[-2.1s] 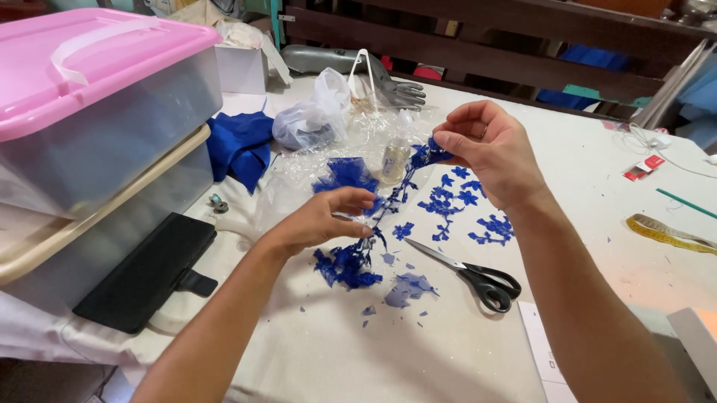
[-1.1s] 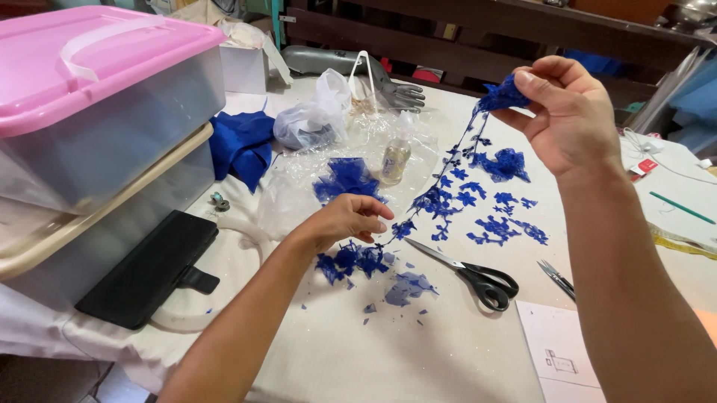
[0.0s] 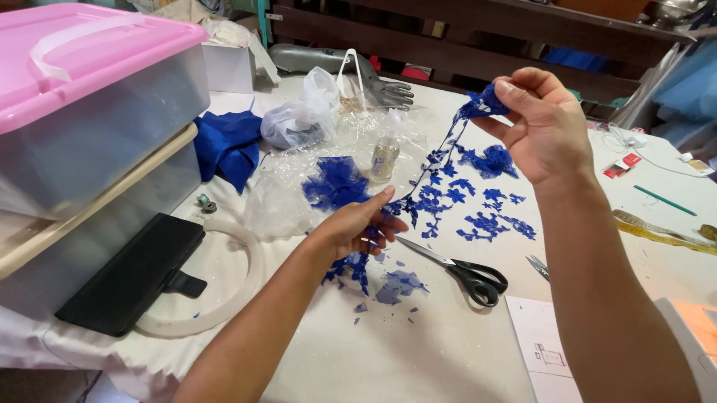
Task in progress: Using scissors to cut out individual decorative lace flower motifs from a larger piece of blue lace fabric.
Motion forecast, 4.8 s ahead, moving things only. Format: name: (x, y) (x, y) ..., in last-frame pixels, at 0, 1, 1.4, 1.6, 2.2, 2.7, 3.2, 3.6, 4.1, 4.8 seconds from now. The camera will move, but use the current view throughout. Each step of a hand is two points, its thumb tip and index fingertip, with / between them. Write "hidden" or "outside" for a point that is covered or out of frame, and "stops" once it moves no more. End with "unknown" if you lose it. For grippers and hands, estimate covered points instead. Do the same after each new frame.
blue floral lace strip: (410, 201) (427, 188) (421, 188) (419, 187) (415, 187) (423, 182) (443, 182) (466, 183) (475, 186) (521, 226)
left hand: (393, 187)/(404, 230) (415, 195)/(427, 170) (410, 196)/(423, 172) (405, 192)/(418, 173) (403, 183)/(411, 178) (419, 198)/(416, 188) (395, 233)/(399, 222) (390, 223)/(393, 224) (387, 223)/(386, 220) (378, 223)/(377, 222)
right hand: (500, 85)/(516, 76) (464, 161)/(462, 162) (461, 160)/(430, 179) (463, 161)/(435, 180) (443, 194)/(430, 207) (438, 170)/(435, 175) (508, 148)/(511, 162) (552, 147)/(556, 160) (589, 150)/(592, 159) (616, 145)/(604, 184)

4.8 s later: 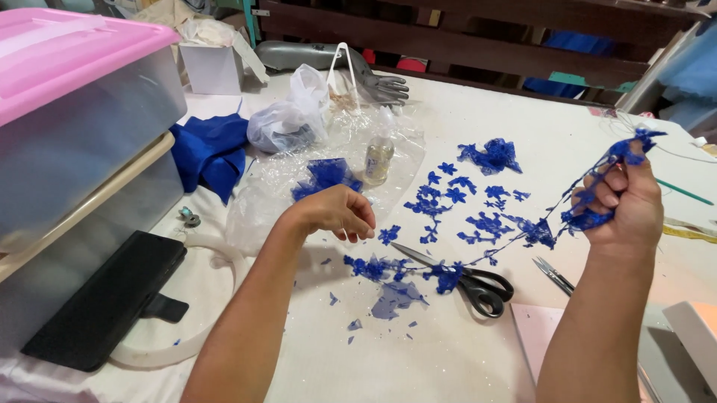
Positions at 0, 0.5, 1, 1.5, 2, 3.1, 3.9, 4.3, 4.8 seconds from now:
blue floral lace strip: (529, 233) (523, 229) (533, 220) (526, 214) (510, 260) (569, 229) (569, 220) (574, 224) (565, 228)
bunch of blue tulle scraps: (397, 298) (397, 298) (397, 298) (397, 298) (397, 298) (399, 288) (364, 223) (350, 196) hidden
left hand: (371, 235)/(370, 233) (364, 269)/(365, 266) (349, 266)/(353, 266) (351, 232)/(364, 236) (427, 217)/(436, 209) (396, 284)/(398, 285) (375, 219)/(379, 216) (335, 198)/(345, 184) (360, 280)/(369, 285)
right hand: (634, 141)/(621, 185) (640, 140)/(623, 185) (711, 143)/(698, 182) (692, 189)/(703, 209) (602, 180)/(587, 177) (635, 158)/(620, 159) (633, 161)/(619, 160) (626, 165)/(612, 160) (612, 169)/(607, 161)

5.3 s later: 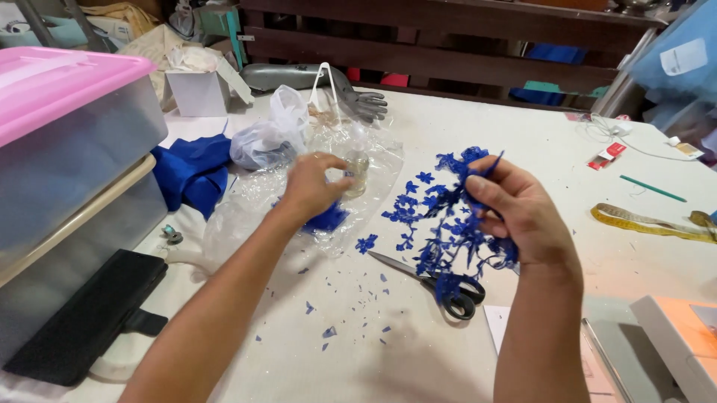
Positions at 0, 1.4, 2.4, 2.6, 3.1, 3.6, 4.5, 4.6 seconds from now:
blue floral lace strip: (465, 224) (378, 253) (337, 277) (339, 275) (335, 281) (349, 294) stops
left hand: (352, 181)/(347, 169) (291, 251)/(295, 248) (186, 214)/(183, 201) (193, 217)/(193, 206) (181, 227)/(198, 211) (189, 245)/(205, 247) (431, 258)/(450, 275) (430, 259)/(438, 263)
right hand: (474, 180)/(467, 172) (446, 218)/(433, 214) (496, 319)/(482, 297) (506, 338)/(489, 312) (495, 318)/(492, 323) (495, 299)/(488, 308) (474, 296)/(469, 301) (463, 299)/(459, 306)

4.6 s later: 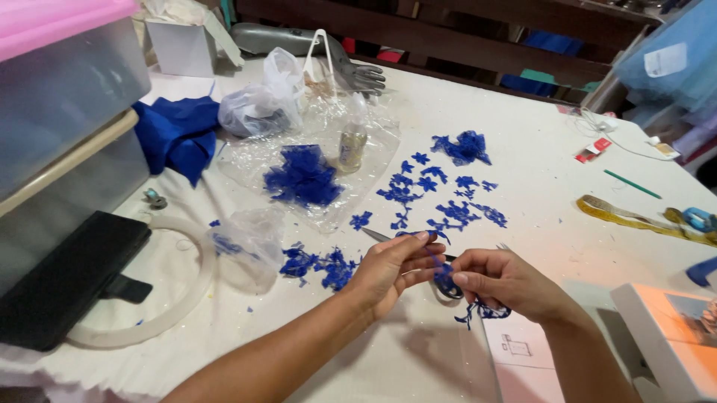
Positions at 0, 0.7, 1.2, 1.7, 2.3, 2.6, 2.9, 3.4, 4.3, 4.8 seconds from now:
blue floral lace strip: (345, 272) (311, 261) (326, 260) (387, 252) (386, 244) (388, 237) (386, 232) (382, 223) (349, 264) (360, 266)
large black-handled scissors: (387, 238) (387, 238) (387, 238) (431, 253) (495, 267) (436, 231) (412, 226) (416, 216) (444, 278) (425, 294)
crumpled clear plastic bag: (249, 249) (227, 196) (223, 149) stops
left hand: (428, 235)/(435, 240) (388, 238)/(388, 243) (400, 253)/(408, 255) (385, 239)/(402, 244) (392, 263)/(393, 241) (395, 260)/(397, 233) (399, 255)/(395, 232) (396, 252)/(391, 233) (348, 250)/(359, 220) (348, 274)/(368, 234)
right hand: (458, 276)/(452, 282) (242, 184)/(239, 175) (325, 158)/(324, 155) (450, 279)/(448, 266) (479, 328)/(486, 311) (418, 276)/(434, 262) (396, 271)/(417, 253) (406, 261)/(422, 246) (460, 312)/(465, 314) (452, 326)/(469, 326)

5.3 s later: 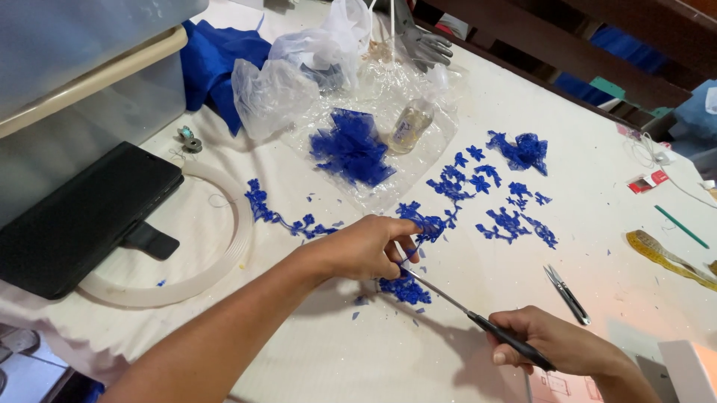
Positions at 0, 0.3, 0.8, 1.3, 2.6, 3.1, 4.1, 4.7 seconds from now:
blue floral lace strip: (406, 271) (404, 271) (404, 270) (405, 273) (408, 272) (411, 269) (417, 246) (405, 249)
left hand: (397, 275)/(421, 239) (396, 277)/(421, 239) (395, 277)/(421, 234) (393, 281)/(427, 244) (389, 287)/(420, 265) (404, 270)/(410, 259) (425, 242)/(403, 196) (427, 232)/(398, 188)
right hand: (488, 354)/(501, 355) (490, 354)/(503, 356) (489, 356)/(505, 358) (493, 360)/(507, 361) (490, 371)/(512, 359) (502, 366)/(523, 360) (460, 351)/(490, 346) (457, 346)/(492, 345)

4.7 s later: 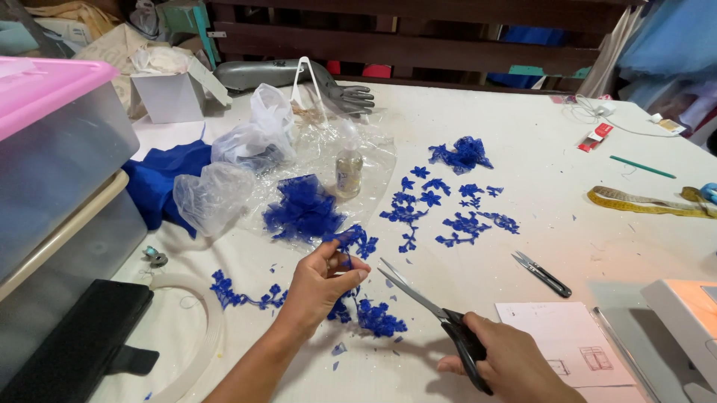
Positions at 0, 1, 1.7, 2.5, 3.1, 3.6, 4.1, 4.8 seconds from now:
blue floral lace strip: (354, 289) (350, 291) (355, 290) (372, 286) (374, 295) stops
left hand: (363, 269)/(336, 236) (353, 279)/(339, 241) (352, 278)/(336, 240) (372, 279)/(361, 250) (375, 282)/(343, 251) (375, 284)/(344, 250) (376, 285)/(348, 249) (377, 281)/(354, 246)
right hand: (432, 364)/(467, 351) (433, 366)/(459, 354) (433, 371)/(461, 355) (431, 366)/(447, 337) stops

